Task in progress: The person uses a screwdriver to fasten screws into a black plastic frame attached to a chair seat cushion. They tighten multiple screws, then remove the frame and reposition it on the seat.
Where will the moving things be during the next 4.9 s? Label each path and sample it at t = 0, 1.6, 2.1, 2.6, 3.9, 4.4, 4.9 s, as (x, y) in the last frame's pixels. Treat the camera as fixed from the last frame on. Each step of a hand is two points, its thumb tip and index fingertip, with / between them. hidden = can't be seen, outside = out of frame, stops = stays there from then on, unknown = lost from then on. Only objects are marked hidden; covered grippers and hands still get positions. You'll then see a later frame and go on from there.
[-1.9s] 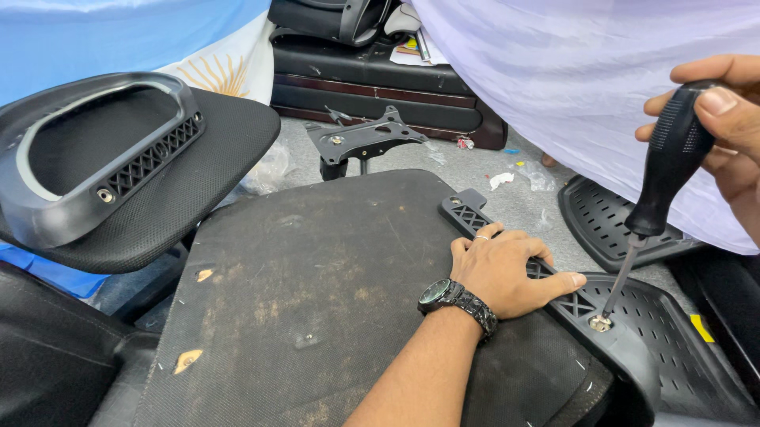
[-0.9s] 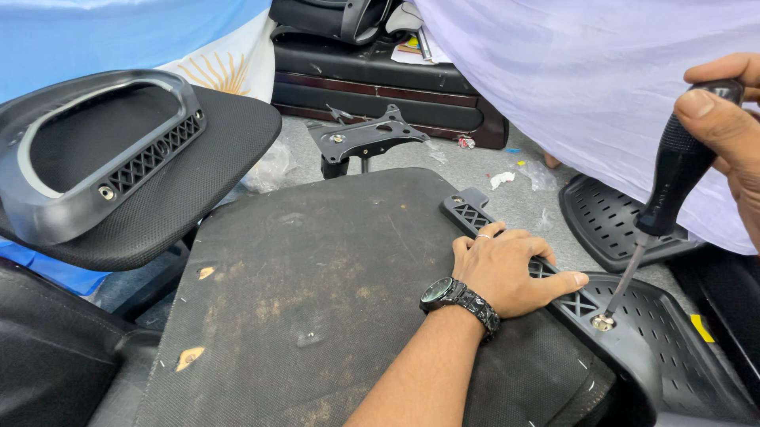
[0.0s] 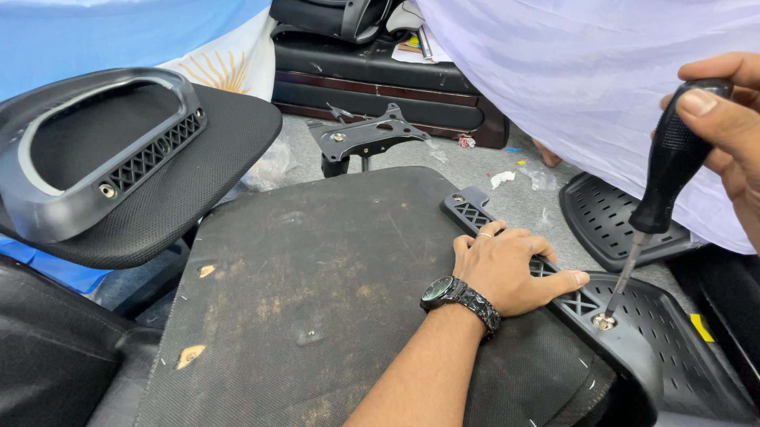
black-handled screwdriver: (659, 196) (668, 197) (699, 192) (759, 212) (736, 215) (717, 208) (701, 202)
black plastic armrest frame: (572, 301) (572, 301) (581, 297) (603, 320) (588, 302) (590, 295) (590, 295)
worn black seat cushion: (357, 311) (357, 311) (361, 309) (367, 305) (376, 302) stops
silver screw: (604, 319) (606, 319) (618, 318) (654, 345) (626, 328) (642, 320) (638, 320)
left hand: (584, 287)/(548, 272) (583, 287)/(549, 270) (591, 284)/(555, 267) (615, 302)/(580, 280) (593, 283)/(560, 271) (593, 280)/(559, 270) (588, 279)/(556, 269)
right hand: (688, 110)/(689, 82) (697, 112)/(699, 80) (739, 102)/(741, 58) outside outside (757, 140)/outside (734, 130)/(745, 84)

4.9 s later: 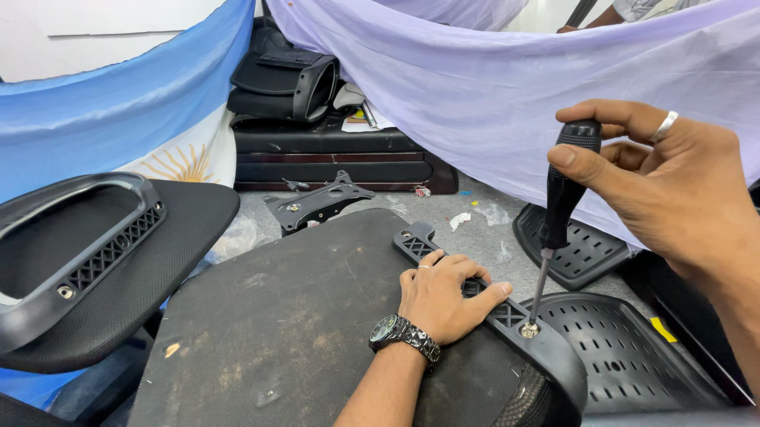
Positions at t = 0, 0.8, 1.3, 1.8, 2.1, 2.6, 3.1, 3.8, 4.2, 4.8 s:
black-handled screwdriver: (558, 218) (555, 212) (553, 215) (551, 215) (551, 217) (550, 216) (550, 212) (553, 201) (617, 255) (578, 298)
silver screw: (530, 327) (523, 323) (519, 323) (518, 323) (517, 323) (515, 323) (514, 320) (518, 319) (538, 318) hidden
right hand: (561, 159)/(567, 122) (565, 143)/(557, 111) (562, 148)/(559, 113) (552, 147)/(555, 115) (554, 145)/(556, 118) (557, 137)/(556, 112) (572, 127)/(559, 108) (560, 149)/(583, 94) (544, 272)/(562, 242) (526, 321)/(532, 299)

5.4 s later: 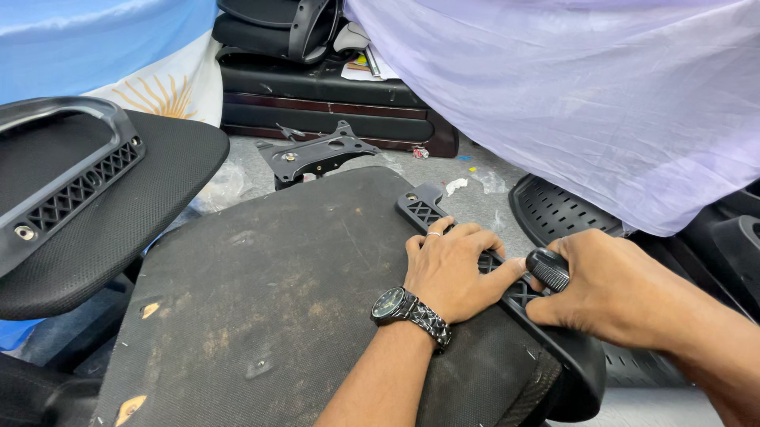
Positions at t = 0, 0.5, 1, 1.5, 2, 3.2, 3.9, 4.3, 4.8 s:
black-handled screwdriver: (570, 287) (560, 287) (568, 286) (564, 286) (592, 287) (661, 301) (614, 269) (557, 251) (538, 244)
black plastic armrest frame: (520, 294) (520, 294) (520, 294) (520, 294) (520, 294) (520, 294) (520, 294) (520, 294) (550, 292)
silver screw: hidden hidden hidden hidden hidden (561, 296) (519, 241) (478, 233) (448, 225)
left hand: (525, 268)/(497, 262) (524, 269)/(495, 261) (524, 266)/(496, 258) (523, 266)/(496, 261) (524, 266)/(495, 262) (528, 262)/(499, 257) (484, 217)/(481, 218) (474, 244)/(479, 221) (453, 238)/(437, 230)
right hand: (538, 314)/(559, 304) (534, 307)/(562, 309) (534, 306)/(564, 304) (533, 306)/(556, 304) (541, 310)/(562, 311) (568, 300)/(577, 285) (529, 244)/(536, 242) (481, 226)/(491, 236) (489, 275)/(547, 233)

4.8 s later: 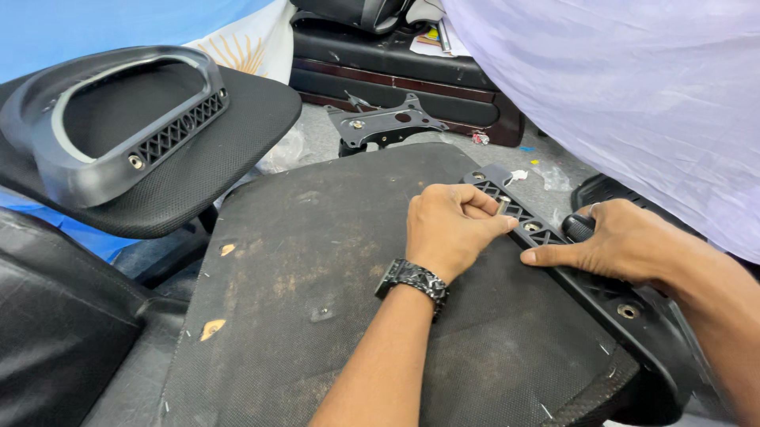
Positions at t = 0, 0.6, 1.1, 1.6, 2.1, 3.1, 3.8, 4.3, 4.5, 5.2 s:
black-handled screwdriver: (588, 237) (600, 231) (599, 225) (599, 229) (599, 247) (648, 271) (655, 281) (654, 340) (652, 340) (642, 339)
black plastic armrest frame: (596, 286) (594, 270) (586, 244) (587, 257) (610, 300) (627, 289) (637, 300) (609, 314) (603, 312) (612, 328)
worn black seat cushion: (386, 285) (386, 285) (386, 285) (386, 285) (386, 285) (398, 281) (392, 272) (391, 269) (387, 270) (382, 271)
silver screw: (502, 206) (162, 310) outside hidden hidden hidden hidden hidden hidden hidden
left hand: (508, 219)/(492, 210) (180, 320)/(164, 318) outside (172, 311)/(168, 318) (545, 279)/(521, 259) (578, 277)/(537, 250) (589, 272)/(555, 276) (582, 268)/(552, 276) (573, 265)/(546, 273) (575, 274)/(549, 277)
right hand: (534, 262)/(597, 228) (552, 268)/(581, 249) (551, 265)/(563, 258) (552, 264)/(573, 254) (555, 276)/(597, 270) (597, 292)/(587, 279) (598, 290)/(624, 301) (588, 310)/(609, 318) (590, 316)/(598, 315) (576, 329)/(595, 321)

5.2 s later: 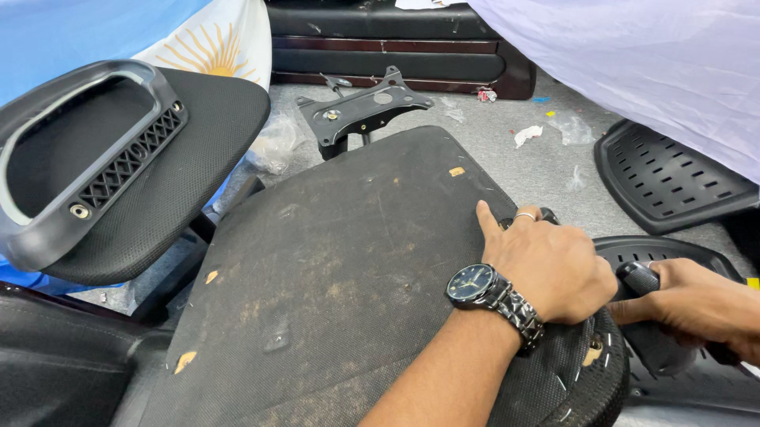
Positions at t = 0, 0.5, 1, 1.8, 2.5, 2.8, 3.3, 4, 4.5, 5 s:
black-handled screwdriver: (695, 326) (675, 356) (639, 346) hidden hidden outside outside hidden hidden hidden
black plastic armrest frame: (647, 336) (648, 348) (656, 296) (683, 304) (732, 281) (732, 281) hidden hidden hidden hidden
worn black seat cushion: (365, 285) (370, 277) (375, 268) (386, 271) (436, 260) (435, 266) (416, 271) (397, 271) (432, 269) (476, 263)
left hand: (598, 268)/(569, 269) (638, 282)/(592, 281) (623, 271)/(587, 283) (629, 277)/(610, 297) outside outside (752, 286)/(730, 283) (596, 194)/(596, 196) (362, 224)/(296, 208) (316, 218)/(276, 237)
right hand: (612, 316)/(635, 305) (615, 335)/(631, 338) (610, 364)/(638, 327) (612, 365)/(624, 356) (708, 339)/(681, 333) (673, 377)/(656, 335) (703, 241)/(647, 271) (606, 248)/(573, 262) (629, 240)/(597, 250) (705, 248)/(657, 264)

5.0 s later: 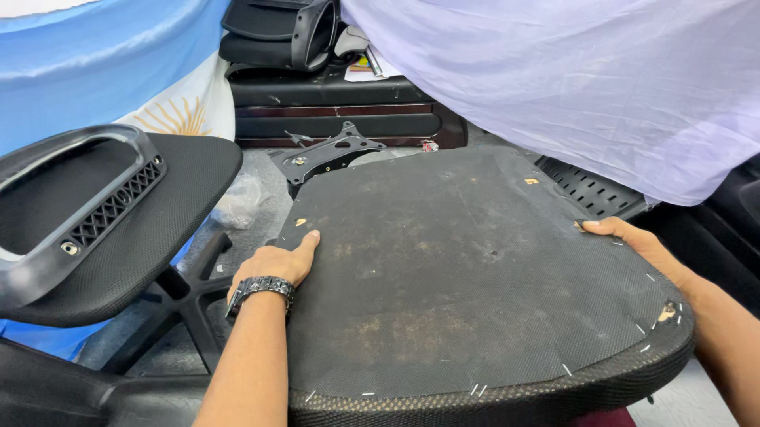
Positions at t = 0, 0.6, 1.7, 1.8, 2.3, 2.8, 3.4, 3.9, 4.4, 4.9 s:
black-handled screwdriver: hidden hidden (588, 220) (595, 222) (590, 221) (591, 243) (596, 241) (561, 223) (677, 229) (703, 264)
worn black seat cushion: (445, 261) (467, 248) (484, 267) (482, 269) (462, 265) (455, 277) (456, 274) (454, 273) (482, 260) (469, 253)
left hand: (316, 235)/(277, 259) (344, 206)/(296, 230) (379, 228)/(329, 223) (392, 221)/(348, 202) (450, 201)/(440, 182) (505, 235)/(493, 193) (505, 241)/(497, 199) (506, 240)/(495, 190) (601, 266)/(555, 235) (629, 282)/(583, 219)
right hand: (593, 226)/(570, 245) (636, 241)/(614, 265) (517, 193)/(544, 180) (508, 197)/(533, 184) (504, 196)/(524, 191) (514, 214)/(524, 194) (518, 213)/(531, 191) (526, 225)/(504, 184) (623, 223)/(632, 183) (652, 212)/(658, 205)

